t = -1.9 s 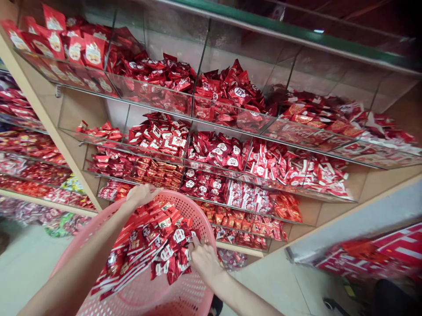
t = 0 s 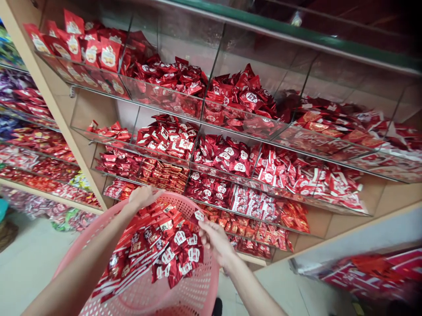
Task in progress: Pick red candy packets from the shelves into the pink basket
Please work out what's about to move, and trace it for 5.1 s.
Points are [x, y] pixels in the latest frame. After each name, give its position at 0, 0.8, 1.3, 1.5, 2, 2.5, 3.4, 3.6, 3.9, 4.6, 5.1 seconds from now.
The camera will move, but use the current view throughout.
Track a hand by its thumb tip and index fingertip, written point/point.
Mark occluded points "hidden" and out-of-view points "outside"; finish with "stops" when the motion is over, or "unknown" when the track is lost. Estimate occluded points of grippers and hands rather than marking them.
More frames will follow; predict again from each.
pink plastic basket: [138, 266] [137, 264] [139, 261] [138, 261] [137, 257] [136, 259] [136, 260] [138, 261] [137, 262] [138, 268] [141, 269]
dark red candy packet with white label: [198, 216] [188, 268] [193, 253] [195, 247] [193, 248] [192, 249] [193, 250] [196, 253] [195, 254] [195, 257] [199, 260]
dark red candy packet with white label: hidden hidden hidden hidden hidden hidden [218, 221] [217, 225] [224, 242] [196, 280] [193, 293]
left hand: [164, 192]/[156, 194] [164, 192]/[157, 194] [166, 191]/[159, 194] [166, 190]/[158, 194] [163, 191]/[156, 194] [161, 191]/[151, 197] [164, 190]/[156, 194] [168, 191]/[160, 194] [167, 193]/[158, 196] [171, 196]/[161, 199] [173, 196]/[164, 197]
right hand: [199, 221]/[202, 230] [185, 252]/[190, 260] unknown

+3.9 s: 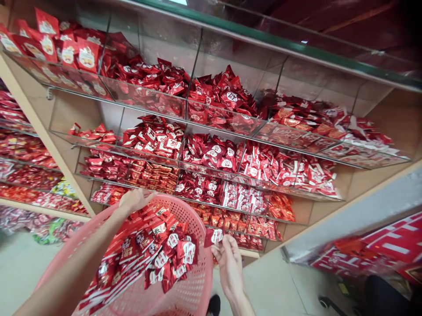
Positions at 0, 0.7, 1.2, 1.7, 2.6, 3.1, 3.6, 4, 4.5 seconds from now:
pink plastic basket: [129, 266] [130, 271] [132, 272] [130, 276] [133, 278] [133, 274] [133, 274] [133, 272] [124, 271]
dark red candy packet with white label: [188, 252] [187, 255] [192, 257] [191, 259] [192, 261] [193, 257] [193, 258] [193, 258] [188, 256]
dark red candy packet with white label: [214, 237] [187, 275] [185, 289] [214, 261] [192, 239] [193, 236] [191, 241] [192, 240] [185, 240]
right hand: [225, 239]/[225, 239] [198, 265]/[197, 257] [187, 270]/[183, 267] [209, 251]/[203, 241] [194, 250]/[181, 220] [194, 245]/[182, 219] [194, 247]/[180, 222] [192, 225]/[184, 213] [192, 185]/[190, 177]

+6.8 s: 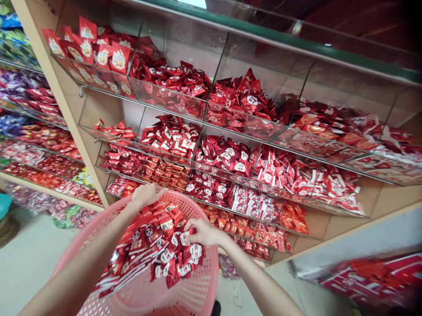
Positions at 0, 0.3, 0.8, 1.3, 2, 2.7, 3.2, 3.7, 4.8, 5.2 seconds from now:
dark red candy packet with white label: [185, 238] [178, 238] [178, 234] [181, 234] [192, 226] [192, 243] [198, 236] [188, 250] hidden hidden
right hand: [185, 243]/[185, 232] [178, 239]/[176, 233] [182, 236]/[178, 221] [185, 236]/[181, 224] [194, 234]/[192, 223] [192, 242]/[193, 230] [202, 241]/[200, 229] [186, 261]/[184, 244] [173, 278]/[171, 267] [177, 272]/[175, 264]

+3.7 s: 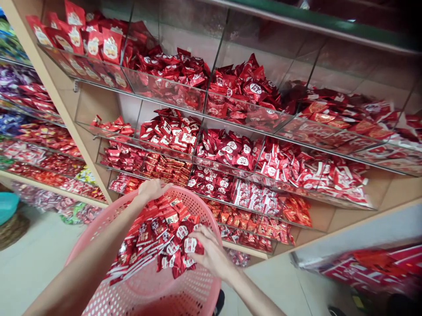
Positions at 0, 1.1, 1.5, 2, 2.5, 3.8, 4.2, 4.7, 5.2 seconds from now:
dark red candy packet with white label: hidden hidden hidden hidden [203, 183] [187, 242] [186, 247] stops
right hand: [189, 256]/[187, 239] [177, 272]/[175, 261] [181, 266]/[178, 258] [175, 276]/[177, 259] [199, 184]/[199, 186] [185, 239]/[190, 237] [183, 241]/[189, 237] [187, 241]/[193, 232] [212, 205]/[211, 204]

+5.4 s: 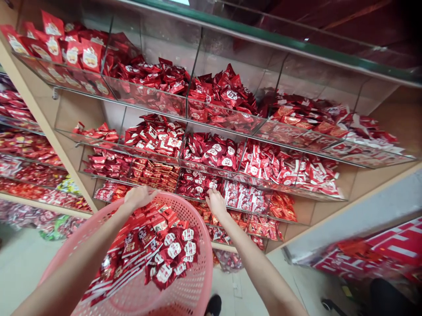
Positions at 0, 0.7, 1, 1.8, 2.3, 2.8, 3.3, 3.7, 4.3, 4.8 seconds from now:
bright red candy packet with white label: hidden hidden hidden [202, 194] [179, 259] [174, 288] [176, 288] [177, 286] [174, 284] [175, 282]
left hand: [160, 192]/[152, 193] [156, 191]/[146, 195] [155, 191]/[144, 195] [155, 191]/[146, 194] [154, 192]/[143, 196] [157, 192]/[147, 195] [156, 192]/[146, 195] stops
right hand: [208, 197]/[207, 194] [184, 192]/[194, 187] [186, 193]/[193, 187] [209, 190]/[206, 193] [184, 244]/[185, 250] unknown

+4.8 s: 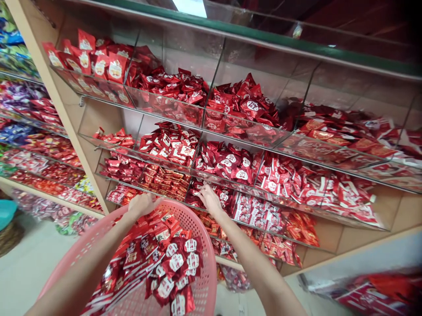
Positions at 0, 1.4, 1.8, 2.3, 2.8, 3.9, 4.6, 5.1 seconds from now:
red candy packet with white label: [199, 190] [195, 265] [197, 265] [193, 253] [200, 258] hidden hidden hidden
left hand: [164, 198]/[153, 202] [171, 197]/[160, 198] [171, 197]/[160, 198] [171, 197]/[161, 198] [171, 197]/[162, 198] [170, 199]/[162, 200] [170, 199]/[161, 200] [163, 199]/[152, 203]
right hand: [200, 194]/[198, 195] [198, 257]/[201, 261] [200, 258]/[197, 235] [187, 266]/[190, 253] [198, 258]/[197, 256] [184, 303]/[183, 285] [223, 206]/[220, 205] [212, 187]/[208, 181]

